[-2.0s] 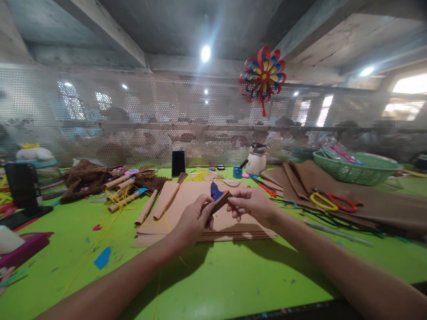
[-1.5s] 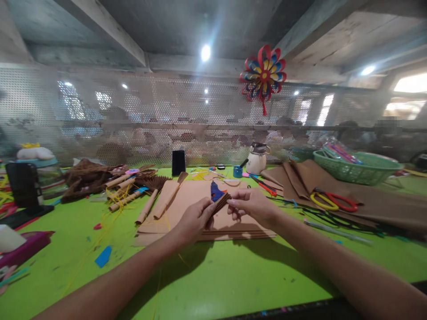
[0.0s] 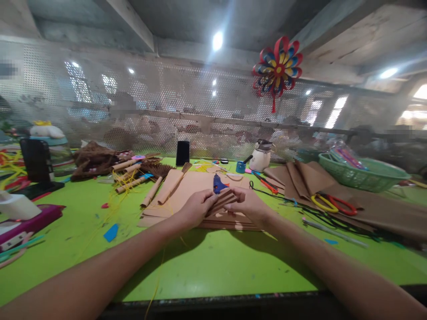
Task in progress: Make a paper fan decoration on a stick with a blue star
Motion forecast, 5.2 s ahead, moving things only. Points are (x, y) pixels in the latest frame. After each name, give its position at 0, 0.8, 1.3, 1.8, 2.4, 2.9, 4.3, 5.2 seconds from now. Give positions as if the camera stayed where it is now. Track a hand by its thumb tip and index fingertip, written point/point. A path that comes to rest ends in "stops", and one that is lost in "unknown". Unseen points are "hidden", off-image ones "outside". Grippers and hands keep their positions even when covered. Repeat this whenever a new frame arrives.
pleated brown paper fan: (222, 201) (218, 204) (216, 208) (214, 204) (217, 202) (216, 202) (225, 204) (215, 185)
left hand: (219, 196)/(216, 207) (222, 201)/(223, 205) (221, 200)/(219, 206) (216, 193)/(216, 200) (212, 187)/(213, 194) (213, 187)/(212, 193) (227, 208)/(222, 214) (219, 189)/(220, 186)
right hand: (226, 208)/(220, 195) (224, 202)/(225, 208) (224, 206)/(227, 211) (223, 211)/(226, 214) (218, 214)/(217, 214) (219, 215)/(220, 217) (231, 191)/(232, 199) (253, 169)/(252, 177)

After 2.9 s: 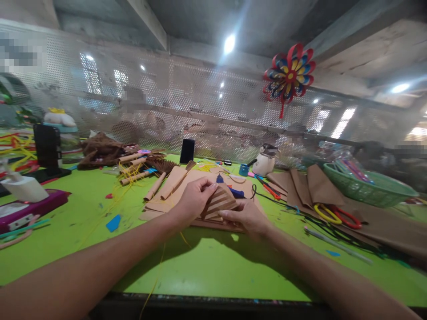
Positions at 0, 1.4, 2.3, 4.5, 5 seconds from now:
pleated brown paper fan: (220, 202) (229, 205) (220, 185) (207, 175) (202, 170)
red and yellow handled scissors: (328, 212) (328, 212) (328, 212) (353, 223) (284, 215)
left hand: (217, 186)/(216, 192) (230, 208)/(225, 214) (223, 189)/(224, 186) (210, 177)/(210, 173) (205, 173)/(208, 169)
right hand: (222, 215)/(223, 218) (235, 192)/(235, 200) (258, 172)/(256, 181) (356, 232)/(341, 218) (284, 228)/(270, 204)

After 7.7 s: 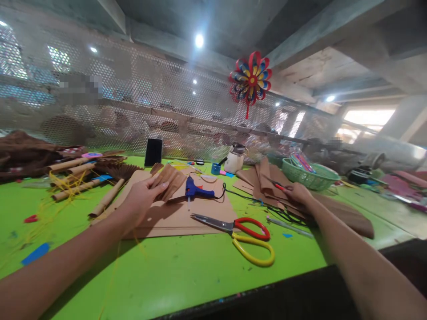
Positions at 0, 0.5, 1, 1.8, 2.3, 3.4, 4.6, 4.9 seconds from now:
pleated brown paper fan: (168, 181) (170, 180) (174, 183) (160, 172) (164, 174) hidden (166, 175) (167, 175)
red and yellow handled scissors: (235, 230) (235, 230) (235, 230) (230, 211) (195, 209) (197, 212) (199, 211) (201, 212)
red craft knife: (280, 187) (275, 191) (274, 192) (271, 199) stops
left hand: (174, 185)/(173, 179) (173, 185)/(174, 181) (175, 186)/(178, 181) (163, 174)/(170, 170) (166, 176)/(173, 172) unknown
right hand: (286, 190)/(287, 190) (277, 190)/(277, 184) (272, 198)/(269, 197) (229, 233)/(221, 211) (177, 217)/(182, 207) (181, 219)/(184, 208) (184, 220)/(187, 210) (186, 221)/(189, 211)

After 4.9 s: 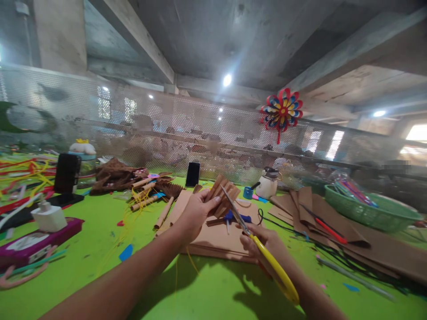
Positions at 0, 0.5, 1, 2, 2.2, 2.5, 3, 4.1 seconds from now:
pleated brown paper fan: (223, 195) (223, 195) (222, 197) (230, 212) (231, 211) (232, 212) stops
red and yellow handled scissors: (249, 233) (249, 233) (249, 234) (249, 233) (247, 231) (247, 232) (247, 231) (262, 227)
left hand: (225, 199)/(227, 194) (226, 199)/(228, 192) (225, 200)/(228, 197) (235, 213)/(240, 210) (236, 212)/(241, 210) (235, 212)/(241, 213) (236, 212)/(239, 214) (238, 216)/(242, 219)
right hand: (240, 239)/(237, 230) (241, 238)/(236, 230) (240, 239)/(236, 233) (243, 236)/(240, 245) (244, 235)/(238, 240) (244, 233)/(237, 238) (243, 233)/(236, 238) (251, 224)/(249, 224)

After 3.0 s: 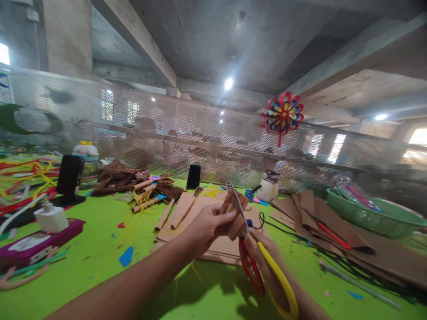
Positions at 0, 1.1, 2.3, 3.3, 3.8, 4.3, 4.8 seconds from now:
pleated brown paper fan: (233, 214) (233, 217) (229, 222) (240, 222) (241, 224) (240, 228) (239, 236)
red and yellow handled scissors: (249, 235) (265, 230) (282, 247) (306, 243) stops
left hand: (238, 215)/(241, 217) (240, 218)/(244, 222) (238, 225)/(238, 230) (231, 234)/(237, 229) (231, 230)/(230, 236) (232, 232)/(231, 237) (240, 230)/(237, 241)
right hand: (245, 236)/(238, 241) (253, 227)/(251, 227) (270, 225)/(268, 217) (247, 211)/(247, 216) (250, 205)/(246, 214) (247, 223)/(244, 222) (245, 225)/(245, 228)

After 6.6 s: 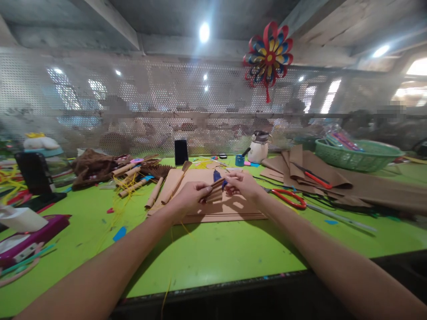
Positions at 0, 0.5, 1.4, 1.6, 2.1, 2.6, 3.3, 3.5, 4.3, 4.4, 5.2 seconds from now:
pleated brown paper fan: (214, 191) (211, 187) (201, 175) (196, 175) (202, 177) (208, 180) (209, 182) (210, 183) (212, 187) (211, 189) (209, 190)
left hand: (215, 189)/(213, 196) (211, 186)/(213, 193) (201, 174)/(204, 178) (198, 172)/(199, 173) (203, 179)/(205, 178) (213, 186)/(215, 186) (208, 179)/(211, 184) (210, 182)/(211, 185) (212, 185)/(209, 190) (211, 185)/(209, 191) (211, 184)/(212, 188)
right hand: (224, 178)/(224, 179) (217, 193)/(221, 198) (236, 169)/(237, 176) (243, 165)/(244, 173) (211, 186)/(211, 189) (216, 179)/(217, 188) (215, 182)/(218, 190) (215, 182)/(217, 191) (223, 177)/(221, 165) (219, 186)/(214, 173) (215, 198)/(207, 183)

